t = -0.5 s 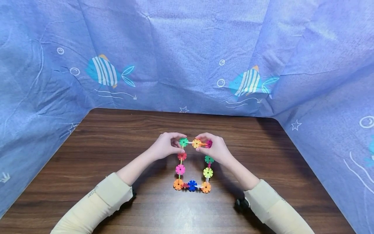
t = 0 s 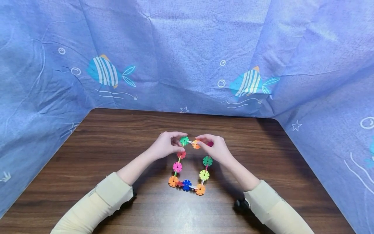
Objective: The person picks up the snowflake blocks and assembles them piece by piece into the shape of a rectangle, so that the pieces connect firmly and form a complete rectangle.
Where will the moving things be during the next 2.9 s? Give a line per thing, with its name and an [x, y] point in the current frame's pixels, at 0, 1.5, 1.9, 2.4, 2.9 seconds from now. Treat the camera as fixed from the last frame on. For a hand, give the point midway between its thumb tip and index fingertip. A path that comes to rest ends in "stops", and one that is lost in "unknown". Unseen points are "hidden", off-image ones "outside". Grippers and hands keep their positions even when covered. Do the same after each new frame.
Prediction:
colorful snowflake block rectangle: [193, 164] [192, 154] [189, 150] [187, 147] [188, 147]
left hand: [186, 144] [170, 149] [169, 139] [169, 135] [171, 136]
right hand: [196, 142] [212, 145] [210, 146] [207, 146] [207, 146]

